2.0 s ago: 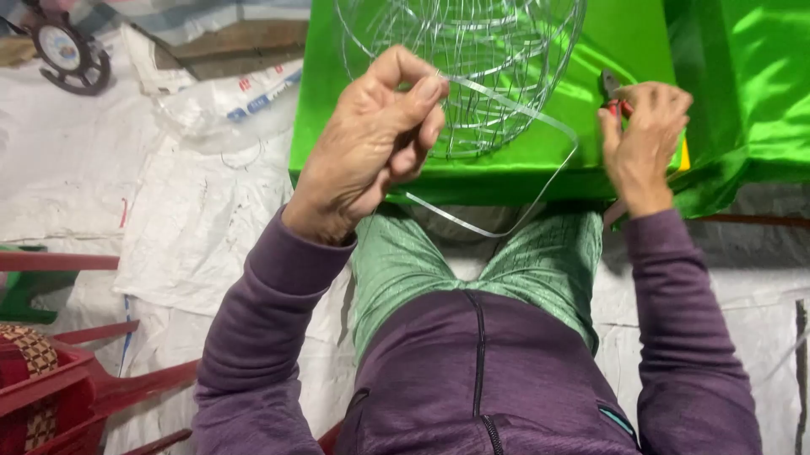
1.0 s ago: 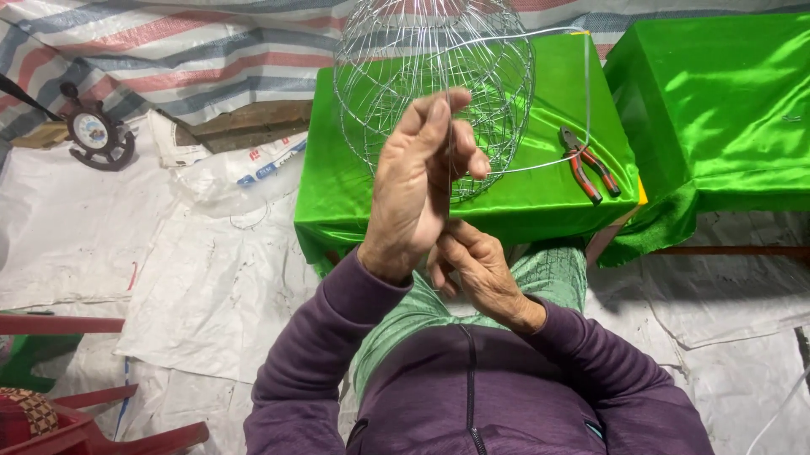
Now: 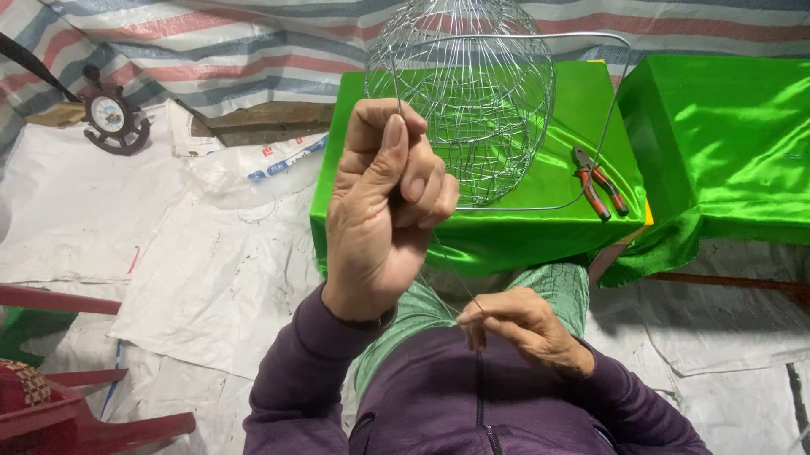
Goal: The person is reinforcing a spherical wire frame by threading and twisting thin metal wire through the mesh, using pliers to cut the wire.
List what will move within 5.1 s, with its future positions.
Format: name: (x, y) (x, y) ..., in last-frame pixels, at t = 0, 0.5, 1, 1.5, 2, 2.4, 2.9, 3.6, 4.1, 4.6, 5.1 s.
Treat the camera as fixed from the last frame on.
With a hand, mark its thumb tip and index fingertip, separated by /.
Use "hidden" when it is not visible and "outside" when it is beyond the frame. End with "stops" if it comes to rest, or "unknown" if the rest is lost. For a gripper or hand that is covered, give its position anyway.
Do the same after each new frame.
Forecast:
bent rectangular wire frame with thin tie wire: (506, 124) (505, 122) (514, 198) (505, 189) (489, 167) (498, 160) (493, 169) (501, 167) (502, 182) (516, 193) (511, 195)
left hand: (393, 130)/(413, 130) (405, 122)/(425, 113) (459, 164)/(470, 160) (441, 155)/(449, 156) (420, 152)/(432, 148) (446, 186)/(456, 181) (441, 182)/(450, 186) (451, 195)/(458, 181) (454, 206)/(454, 180) (464, 212)/(459, 177) (469, 193)/(452, 161)
right hand: (485, 322)/(453, 324) (498, 341)/(470, 344) (597, 199)/(572, 159) (587, 197)/(546, 167) (459, 277)/(443, 273) (474, 276)/(461, 276) (473, 280)/(459, 277) (467, 276)/(453, 271) (475, 274)/(458, 267) (489, 245)/(465, 253) (484, 244)/(460, 247)

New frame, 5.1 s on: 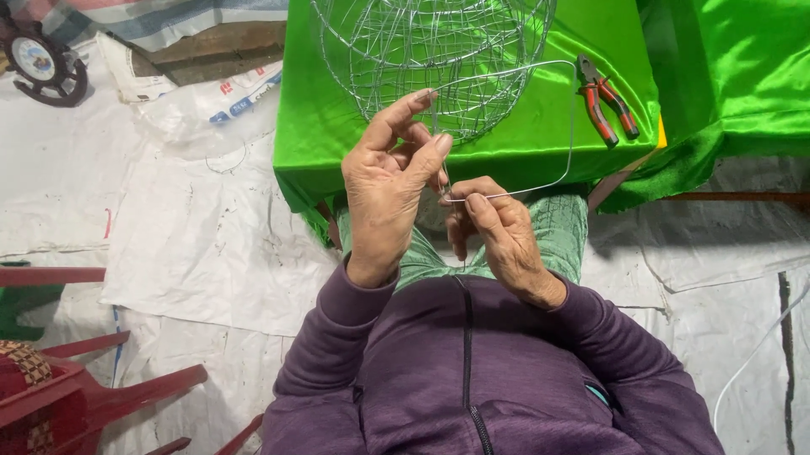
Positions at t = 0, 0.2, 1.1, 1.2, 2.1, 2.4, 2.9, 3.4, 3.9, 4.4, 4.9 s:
bent rectangular wire frame with thin tie wire: (504, 133) (498, 132) (401, 126) (404, 139) (433, 170) (431, 179) (430, 177) (433, 180) (422, 182) (420, 179) (440, 132)
left hand: (450, 136)/(425, 93) (442, 138)/(418, 94) (299, 107)/(303, 99) (315, 121)/(321, 114) (357, 158)/(353, 150) (359, 160)/(358, 152) (352, 160)/(352, 159) (370, 161)/(362, 142) (358, 159)/(349, 157) (406, 172)/(350, 138) (459, 199)/(442, 160)
right hand: (471, 195)/(443, 199) (482, 200)/(445, 199) (459, 248)/(463, 269) (497, 245)/(496, 262) (501, 222)/(460, 222) (518, 206)/(478, 221) (494, 215)/(487, 212) (491, 217)/(494, 222) (476, 214)/(477, 224) (471, 211)/(473, 219) (480, 193)/(479, 203)

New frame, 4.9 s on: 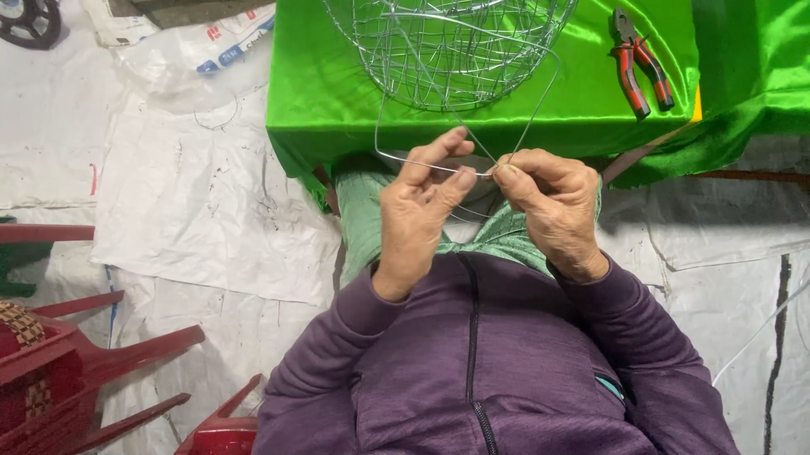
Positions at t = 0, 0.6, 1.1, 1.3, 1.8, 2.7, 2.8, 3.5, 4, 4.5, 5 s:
bent rectangular wire frame with thin tie wire: (458, 95) (451, 93) (412, 90) (386, 90) (383, 94) (409, 92) (418, 92) (429, 86) outside outside outside
left hand: (477, 174)/(460, 129) (485, 177)/(480, 162) (458, 167)/(455, 155) (438, 160)/(440, 149) (437, 163)/(434, 152) (439, 167)/(438, 161) (437, 170)/(441, 168) (437, 154)/(443, 172) outside outside outside
right hand: (499, 168)/(497, 179) (492, 172)/(482, 185) (480, 187)/(470, 178) (470, 191)/(465, 171) (472, 183)/(446, 158) (501, 188)/(451, 168) (504, 188)/(456, 174) (486, 104)/(498, 129) outside outside outside

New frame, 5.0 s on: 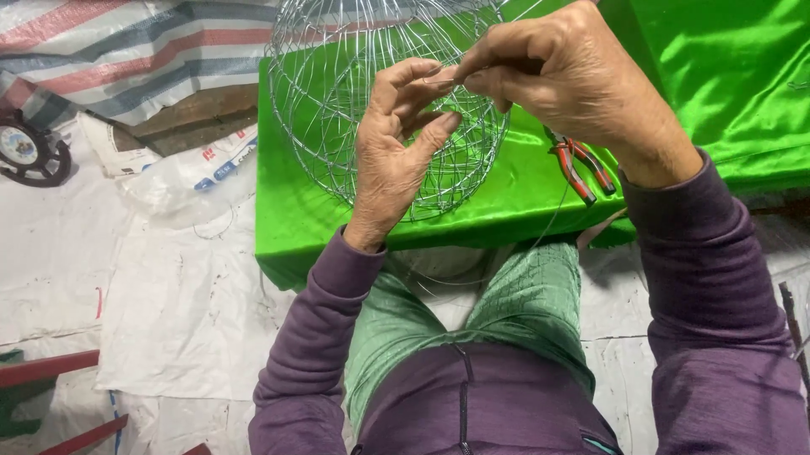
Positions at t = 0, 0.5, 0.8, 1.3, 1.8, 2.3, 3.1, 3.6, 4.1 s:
bent rectangular wire frame with thin tie wire: (487, 57) (501, 79) (533, 56) (531, 46) (513, 59) (489, 57) (463, 35) (454, 17) (442, 18)
left hand: (459, 115)/(432, 67) (433, 97)/(425, 74) (466, 116)/(455, 84) (453, 85)/(436, 60) (442, 100)/(433, 65) (428, 88)/(424, 74) (385, 15)/(383, 14) outside outside
right hand: (459, 83)/(457, 81) (450, 110)/(449, 95) (478, 83)/(472, 78) (485, 72)/(480, 76) (478, 91)/(472, 91) (459, 82)/(481, 48) (524, 12)/(508, 32) (542, 23)/(520, 26) (473, 91)/(513, 12)

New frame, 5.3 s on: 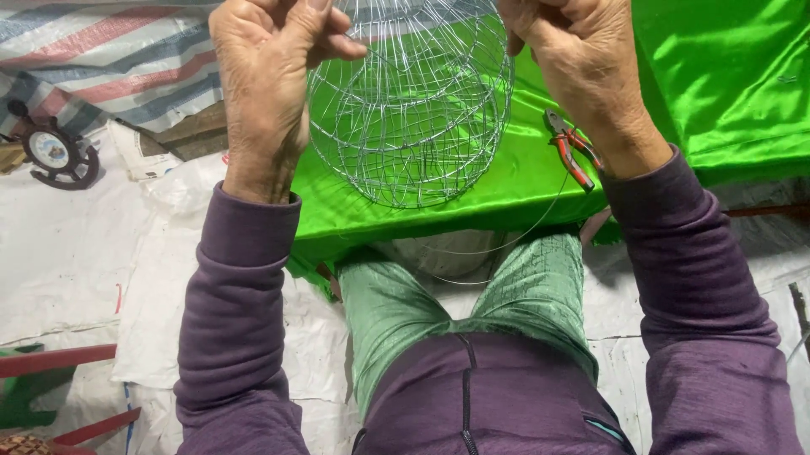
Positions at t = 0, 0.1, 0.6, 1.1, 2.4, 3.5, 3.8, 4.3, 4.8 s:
bent rectangular wire frame with thin tie wire: (418, 4) (416, 4) (408, 12) (414, 22) (415, 40) (410, 46) (424, 57) (439, 88) (455, 98)
left hand: outside outside (320, 1)/outside (334, 23)/(332, 13) (353, 42)/(350, 40) (358, 53)/(358, 45) (354, 72)/(356, 65) (437, 53)/(426, 45) (452, 63)/(445, 67)
right hand: outside/(505, 29) (503, 16)/(518, 41) (503, 49)/(477, 24) (497, 25)/(491, 37) (481, 52)/(468, 50) (468, 49)/(458, 48) (466, 47)/(460, 58) (443, 76)/(444, 91) (451, 81)/(453, 101)

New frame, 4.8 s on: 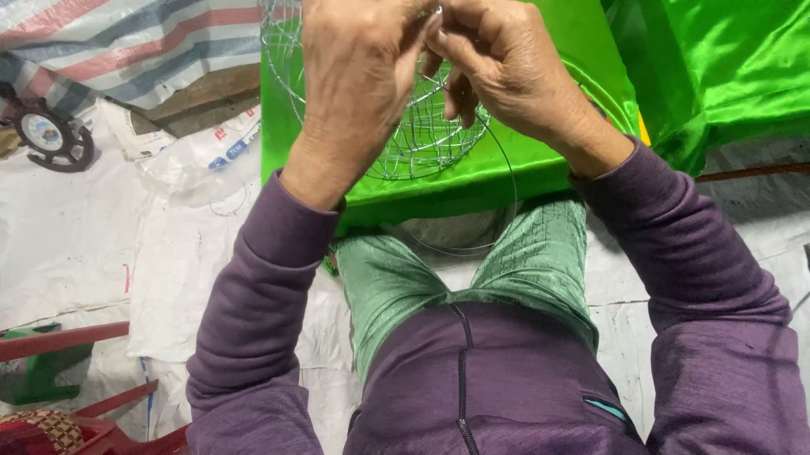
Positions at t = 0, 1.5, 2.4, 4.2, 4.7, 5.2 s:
bent rectangular wire frame with thin tie wire: (433, 51) (350, 127) (377, 130) (401, 115) (392, 112) (394, 104)
red and black pliers: hidden (601, 84) (537, 167) (598, 17) hidden hidden
green satin cloth: (449, 107) (440, 102) (423, 111) (440, 86) hidden hidden
left hand: (427, 8)/(418, 14) (407, 142)/(417, 133) (408, 161)/(418, 151) (434, 151)/(442, 141) (429, 151)/(436, 139) (433, 144)/(440, 134)
right hand: (427, 31)/(431, 55) (593, 104)/(596, 89) (539, 166)/(523, 166) outside unknown

